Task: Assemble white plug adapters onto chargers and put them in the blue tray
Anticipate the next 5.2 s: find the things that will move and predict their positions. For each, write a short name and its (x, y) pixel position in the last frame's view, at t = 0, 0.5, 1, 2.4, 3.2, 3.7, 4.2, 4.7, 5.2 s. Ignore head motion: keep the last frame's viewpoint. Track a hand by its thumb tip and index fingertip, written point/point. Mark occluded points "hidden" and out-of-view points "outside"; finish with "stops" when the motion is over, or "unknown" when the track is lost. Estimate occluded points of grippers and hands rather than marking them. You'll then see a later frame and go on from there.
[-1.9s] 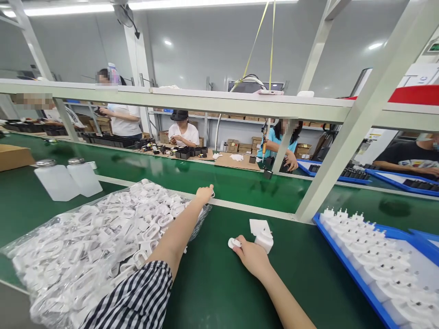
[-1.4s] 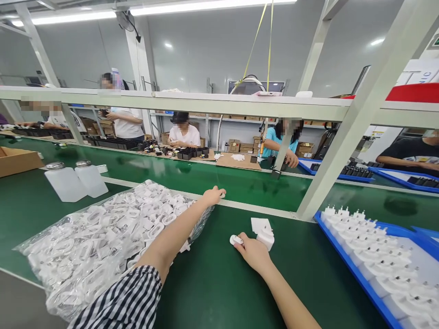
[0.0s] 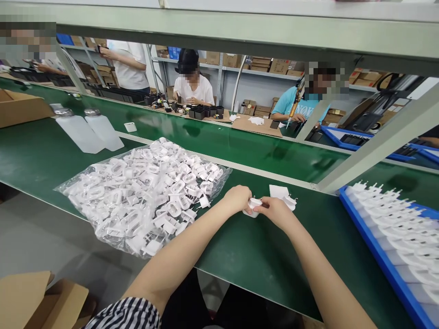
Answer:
white charger body: (252, 210) (251, 214) (252, 214) (284, 217) (308, 224) stops
white plug adapter cap: (254, 202) (255, 205) (255, 208) (286, 210) (312, 219) stops
white charger body: (130, 127) (130, 127) (130, 127) (130, 127) (130, 127) (130, 127) (130, 127) (188, 140) (237, 150)
white plug adapter cap: hidden hidden hidden hidden hidden (244, 172) (262, 188) (246, 200) (249, 199)
left hand: (250, 215)/(251, 204) (247, 214)/(249, 205) (245, 213)/(250, 207) (282, 227)/(282, 196) (223, 181)/(225, 176) (240, 182)/(242, 168) (266, 201)/(262, 194) (209, 145)/(206, 137) (228, 156)/(230, 148)
right hand: (255, 207)/(260, 212) (258, 211)/(255, 208) (258, 217)/(258, 214) (286, 227)/(288, 213) (253, 232)/(247, 229) (251, 199)/(249, 191) (259, 194)/(262, 191) (249, 197)/(249, 199) (254, 198)/(249, 197)

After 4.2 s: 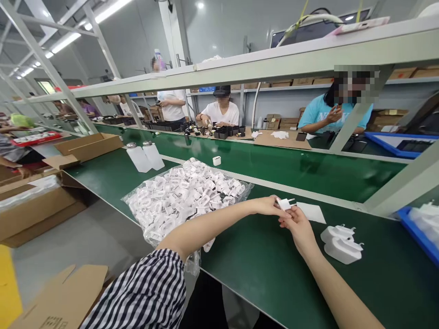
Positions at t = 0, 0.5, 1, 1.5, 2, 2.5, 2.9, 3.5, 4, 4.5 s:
white charger body: (217, 160) (236, 164) (254, 168) (269, 211) (272, 217) (273, 218) (275, 217) (277, 214) (280, 220) (278, 220)
white plug adapter cap: (285, 205) (269, 215) (272, 214) (282, 212) (277, 213) (278, 214) stops
left hand: (289, 219)/(286, 211) (231, 162)/(229, 155) (249, 171)/(251, 165) (269, 215)/(272, 205) (277, 223)/(279, 208) (278, 223)/(281, 210) (276, 224)/(279, 217) (280, 224)/(280, 219) (276, 222)/(275, 218) (276, 224)/(272, 222)
right hand: (281, 210)/(284, 208) (271, 213)/(272, 216) (277, 215)/(271, 213) (281, 212)/(283, 208) (279, 214)/(278, 211) (280, 216)/(277, 211) (281, 216)/(278, 216) (281, 221)/(274, 211) (283, 223)/(276, 216) (283, 223)/(280, 221)

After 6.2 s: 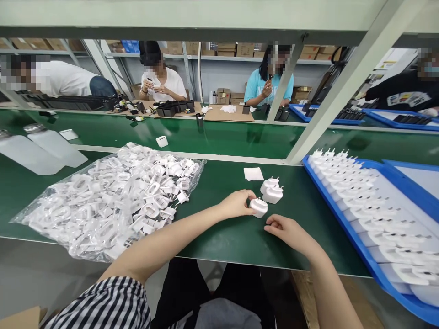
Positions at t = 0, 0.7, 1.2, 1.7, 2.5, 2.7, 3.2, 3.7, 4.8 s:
white charger body: (258, 209) (276, 202) stops
white plug adapter cap: (259, 204) (279, 196) stops
white charger body: (162, 141) (162, 141) (162, 141) (162, 141) (212, 142) (217, 160) (215, 192) stops
white plug adapter cap: hidden hidden hidden (224, 186) (229, 177) (232, 175) (219, 187) stops
left hand: (255, 213)/(255, 200) (258, 204)/(250, 174) (169, 192)/(174, 182) (221, 188)/(224, 178) (211, 146)/(210, 142) (216, 164)/(216, 158) (218, 196)/(217, 181) (218, 197)/(220, 183) (215, 200)/(211, 194)
right hand: (265, 224)/(267, 227) (270, 228)/(270, 232) (217, 194)/(215, 190) (224, 187)/(224, 183) (232, 173)/(231, 178) (234, 173)/(233, 175) (222, 187)/(219, 185) (220, 188)/(217, 185) (222, 195)/(222, 196)

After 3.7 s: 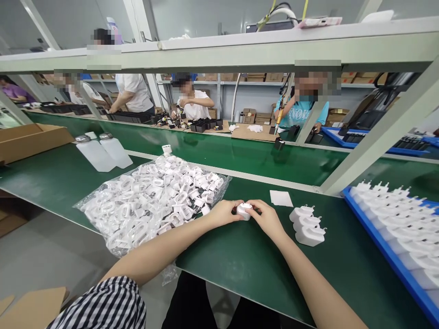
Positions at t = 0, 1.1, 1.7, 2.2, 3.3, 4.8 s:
white charger body: (243, 213) (243, 215) (312, 263) (322, 252) (316, 249) (316, 249)
white plug adapter cap: (245, 207) (245, 210) (311, 254) (323, 243) stops
white charger body: (167, 149) (167, 149) (167, 149) (167, 149) (167, 149) (242, 196)
left hand: (243, 217)/(246, 203) (241, 220)/(237, 214) (313, 278)/(294, 221) (328, 268)/(298, 205) (202, 188)/(206, 187) (240, 200)/(241, 192)
right hand: (247, 208)/(244, 205) (248, 216)/(248, 217) (322, 281)/(317, 260) (324, 287)/(317, 278) (240, 216)/(236, 210) (256, 199)/(255, 195)

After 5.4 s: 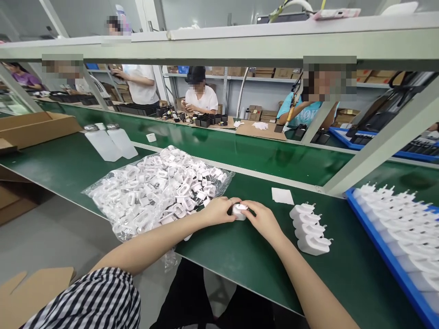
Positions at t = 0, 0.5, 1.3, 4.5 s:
left hand: (235, 216)/(241, 201) (236, 217)/(235, 204) (239, 215)/(240, 209) outside
right hand: (244, 209)/(238, 204) (243, 209)/(241, 211) (244, 214)/(242, 212) outside

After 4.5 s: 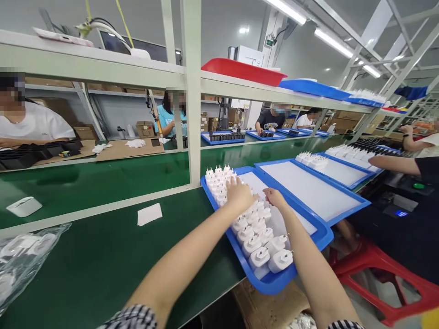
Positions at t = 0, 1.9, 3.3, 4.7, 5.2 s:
white charger body: (24, 207) (32, 256) outside outside outside
white plug adapter cap: hidden hidden (70, 284) (71, 301) (72, 301)
left hand: (260, 198)/(246, 191) (95, 245)/(104, 232) (39, 324)/(58, 294) (57, 324)/(74, 293) (57, 315)/(53, 328)
right hand: (263, 193)/(260, 192) (132, 231)/(139, 227) (62, 285)/(80, 280) (67, 309)/(78, 307) (72, 308)/(79, 307)

